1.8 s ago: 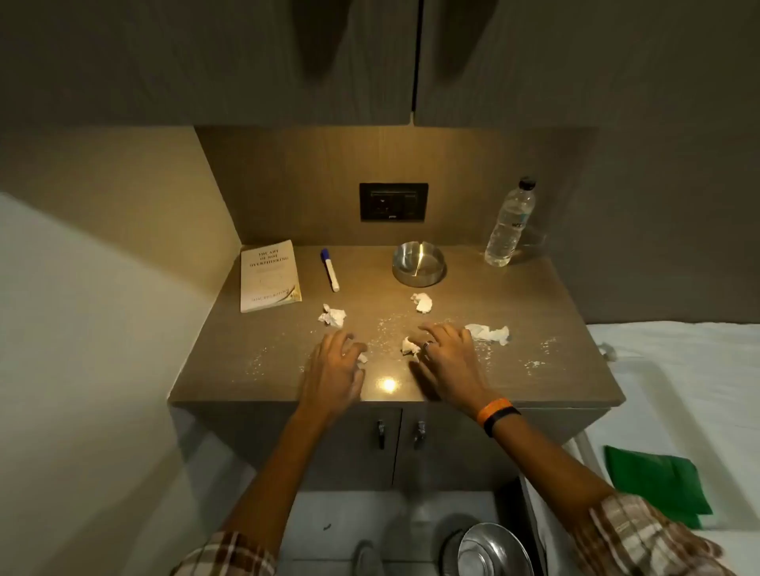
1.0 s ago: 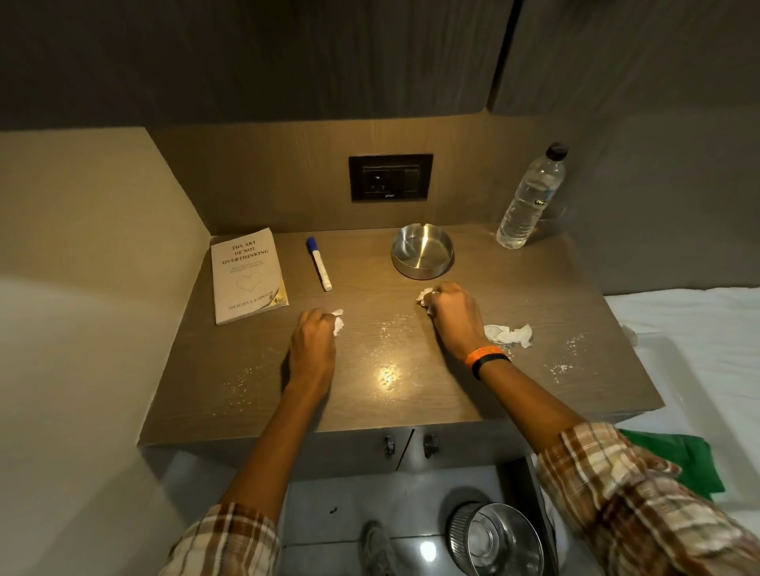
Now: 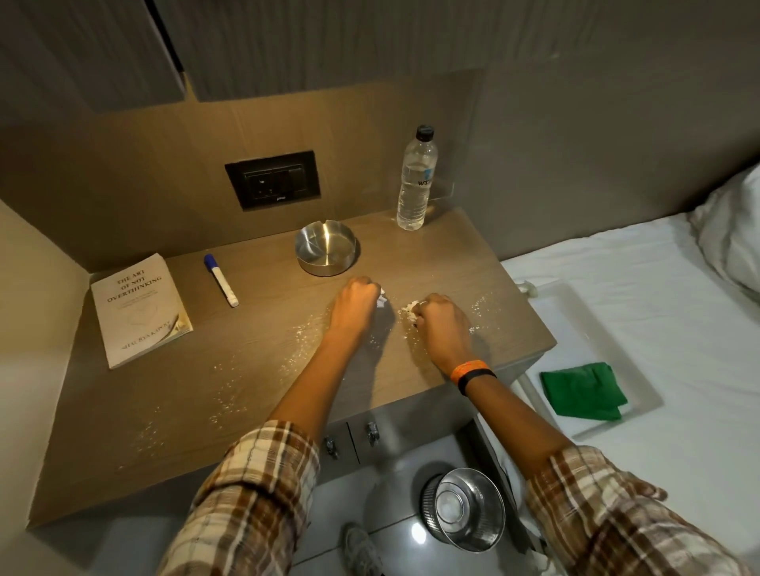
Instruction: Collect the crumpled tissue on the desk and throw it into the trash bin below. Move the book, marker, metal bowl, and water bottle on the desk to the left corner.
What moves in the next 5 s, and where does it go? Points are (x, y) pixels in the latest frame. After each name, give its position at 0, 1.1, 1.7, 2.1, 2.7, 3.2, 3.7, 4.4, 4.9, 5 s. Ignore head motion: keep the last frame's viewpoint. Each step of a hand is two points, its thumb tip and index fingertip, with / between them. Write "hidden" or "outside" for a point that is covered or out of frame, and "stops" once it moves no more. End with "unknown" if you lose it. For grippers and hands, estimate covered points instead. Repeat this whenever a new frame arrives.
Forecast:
small crumpled white tissue: (380, 293) (459, 507) hidden hidden hidden hidden hidden hidden hidden hidden
small crumpled white tissue: (411, 311) (472, 509) hidden hidden hidden hidden hidden hidden hidden hidden
crumpled white tissue: (380, 302) (460, 509) hidden hidden hidden hidden hidden hidden hidden hidden
crumpled white tissue: (381, 297) (467, 506) hidden hidden hidden hidden hidden hidden hidden hidden
long crumpled white tissue: (413, 314) (473, 510) hidden hidden hidden hidden hidden hidden hidden hidden
paperback book: (140, 309) (140, 309) (140, 309) (140, 309) (138, 306) (110, 307) (113, 318) stops
white marker with blue cap: (221, 280) (221, 280) (221, 280) (221, 280) (221, 280) (221, 280) (228, 267) (97, 294) (73, 310) (73, 310)
round metal bowl: (327, 247) (327, 247) (327, 247) (327, 247) (327, 247) (327, 247) (326, 247) (147, 282) (112, 281) (115, 280)
left hand: (364, 304)/(370, 296) (459, 512)/(454, 503) (463, 515)/(441, 477) (354, 454)/(303, 408) (155, 360)/(139, 333) (149, 339)/(143, 315) (235, 283)/(233, 278) (95, 320)/(95, 313) (128, 323)/(109, 306) (167, 319)/(153, 299)
right hand: (434, 317)/(425, 323) (482, 515)/(477, 509) (462, 511)/(465, 470) (364, 454)/(373, 382) (176, 341)/(175, 326) (149, 330)/(151, 316) (312, 276)/(332, 276) (145, 303)/(158, 305) (143, 301)/(153, 283) (174, 301)/(185, 273)

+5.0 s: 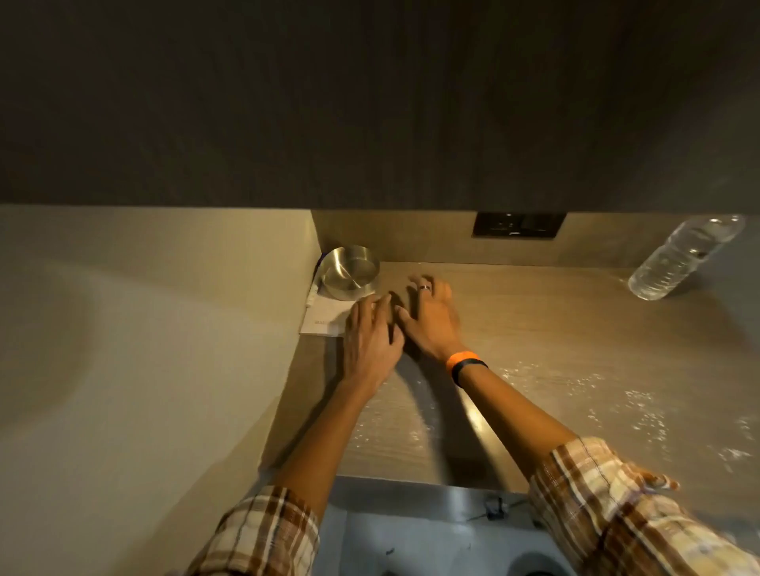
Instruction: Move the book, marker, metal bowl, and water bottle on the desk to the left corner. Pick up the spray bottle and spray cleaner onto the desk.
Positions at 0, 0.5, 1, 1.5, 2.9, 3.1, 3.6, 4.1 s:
clear water bottle with black cap: (685, 252) (685, 252) (688, 243) (501, 259) (401, 250) stops
left hand: (395, 324)/(384, 300) (563, 332)/(535, 295) (569, 334)/(534, 294) (439, 344)/(408, 306) (669, 384)/(632, 330) outside/(731, 352) outside/(744, 346) outside/(732, 345)
right hand: (400, 308)/(412, 283) (615, 325)/(670, 307) (647, 271)/(683, 273) (472, 289)/(497, 277) (681, 365)/(712, 342) outside outside outside

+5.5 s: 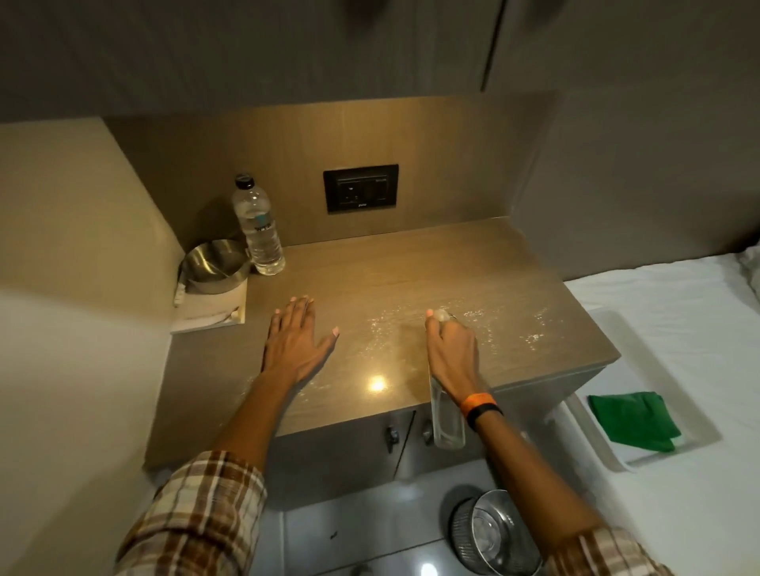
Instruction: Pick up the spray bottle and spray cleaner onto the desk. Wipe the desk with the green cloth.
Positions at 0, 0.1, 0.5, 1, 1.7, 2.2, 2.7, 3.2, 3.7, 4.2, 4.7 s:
clear spray bottle: (445, 386) (419, 381) (335, 437) (376, 409) (658, 326) (577, 320) stops
green cloth: (634, 419) (634, 419) (634, 419) (634, 419) (634, 419) (634, 419) (634, 419) (634, 419) (624, 421) (695, 329) (539, 326)
left hand: (331, 329)/(306, 300) (316, 336)/(292, 305) (257, 357)/(239, 326) (303, 337)/(284, 307) (542, 286)/(515, 259) (550, 280)/(522, 255) (579, 284)/(547, 259) (669, 393)/(648, 362) (611, 409)/(612, 394) (652, 317)/(663, 303) (500, 307)/(494, 301)
right hand: (428, 312)/(428, 343) (405, 307)/(407, 337) (293, 365)/(309, 397) (362, 327)/(368, 365) (655, 265)/(650, 292) (580, 306)/(578, 310) (595, 320)/(609, 311) (663, 395)/(680, 380) (640, 411)/(639, 397) (704, 320)/(705, 307) (551, 300)/(564, 280)

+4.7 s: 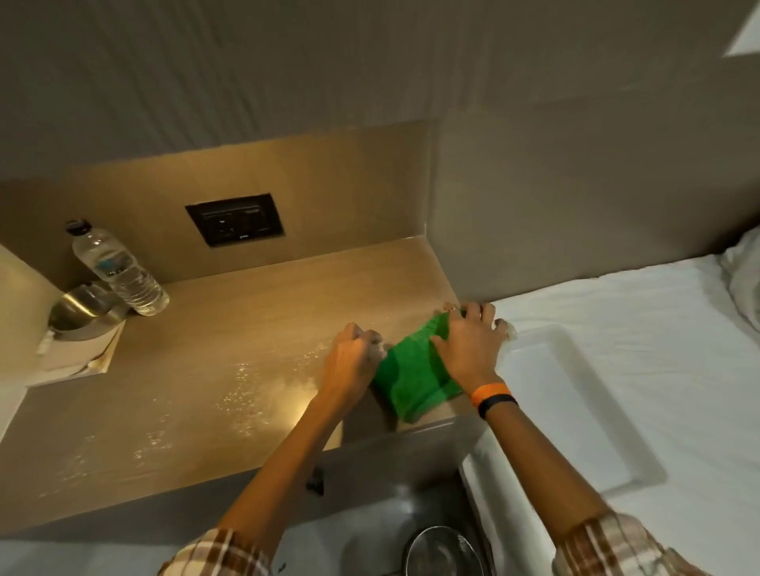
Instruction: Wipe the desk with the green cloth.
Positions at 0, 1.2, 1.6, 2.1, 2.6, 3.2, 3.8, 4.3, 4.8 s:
green cloth: (418, 368) (370, 364) (329, 355) (267, 319) (239, 393) (226, 409) (170, 413) (100, 432) (50, 467)
left hand: (377, 347)/(376, 338) (321, 309)/(310, 285) (350, 349)/(348, 320) (289, 309)/(264, 295) (260, 378)/(241, 348) (203, 403)/(197, 365) (48, 419)/(45, 389) (79, 413)/(81, 380) (115, 441)/(109, 407)
right hand: (433, 338)/(452, 313) (330, 383)/(358, 338) (372, 342)/(387, 312) (359, 345)/(385, 313) (353, 351)/(386, 317) (213, 397)/(229, 364) (171, 406)/(181, 370) (149, 392)/(161, 361) (189, 400)/(210, 366)

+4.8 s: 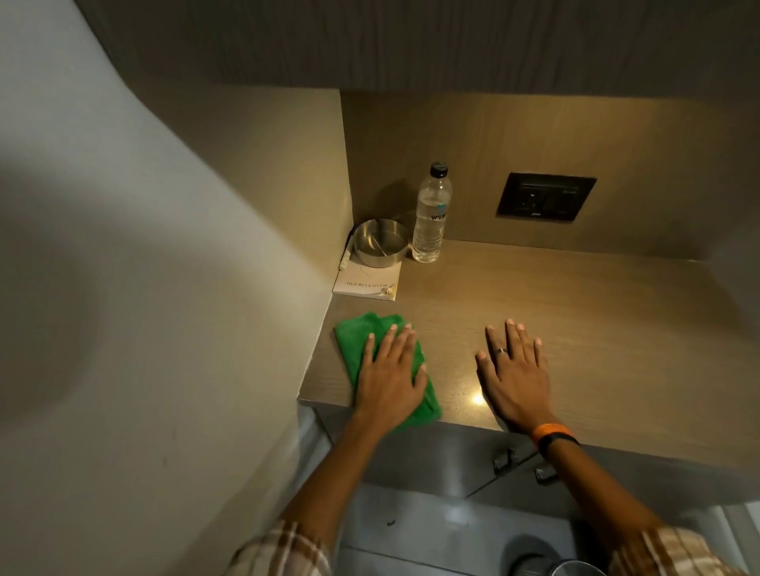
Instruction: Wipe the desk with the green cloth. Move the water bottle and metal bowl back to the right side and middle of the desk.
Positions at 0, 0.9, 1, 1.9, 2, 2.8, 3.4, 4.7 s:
green cloth: (386, 367) (358, 398) (372, 408) outside outside outside outside outside
left hand: (422, 365)/(409, 332) (355, 381)/(355, 361) (368, 390)/(363, 375) outside outside outside outside (434, 235)/(421, 219)
right hand: (485, 352)/(495, 327) (384, 411)/(393, 386) (402, 420)/(407, 397) outside outside outside outside (439, 232)/(441, 217)

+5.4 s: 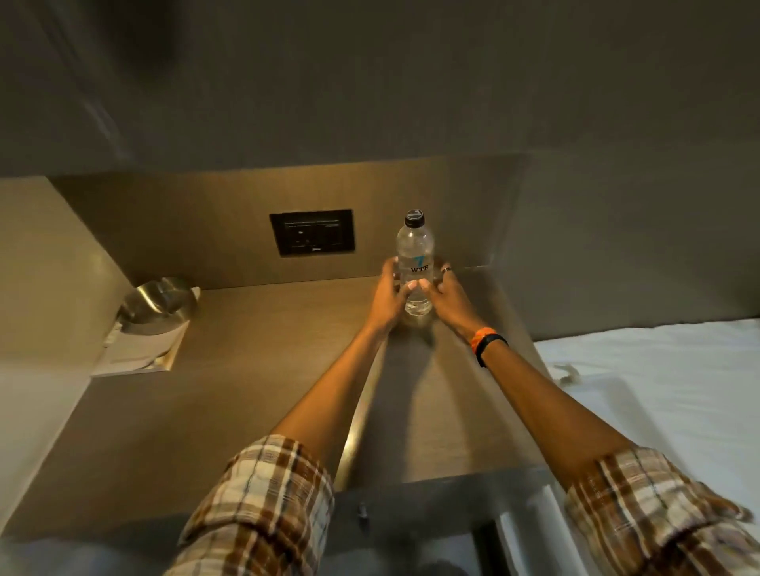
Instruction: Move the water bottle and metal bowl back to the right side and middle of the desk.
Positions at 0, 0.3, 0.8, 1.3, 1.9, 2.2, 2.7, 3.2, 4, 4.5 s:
white marker with blue cap: (114, 331) (114, 331) (114, 331) (114, 331) (114, 331) (114, 331) (114, 331) (114, 331) (126, 312) (234, 317)
round metal bowl: (157, 305) (157, 305) (157, 305) (157, 305) (171, 303) (247, 309) (368, 301) stops
clear water bottle with black cap: (416, 264) (461, 262) (467, 253) (471, 261) stops
left hand: (419, 283)/(405, 262) (468, 280)/(451, 263) (473, 276)/(457, 263) (268, 338)/(249, 309) (160, 326)/(156, 319) (242, 342)/(233, 341) (360, 335)/(356, 332) (352, 330)/(341, 298) (150, 334)/(142, 323) (247, 339)/(249, 322)
right hand: (421, 281)/(431, 268) (470, 278)/(469, 270) (478, 273)/(482, 266) (295, 339)/(312, 305) (178, 323)/(180, 323) (252, 337)/(255, 338) (367, 325)/(370, 330) (374, 324)/(378, 305) (177, 345)/(175, 343) (242, 341)/(234, 324)

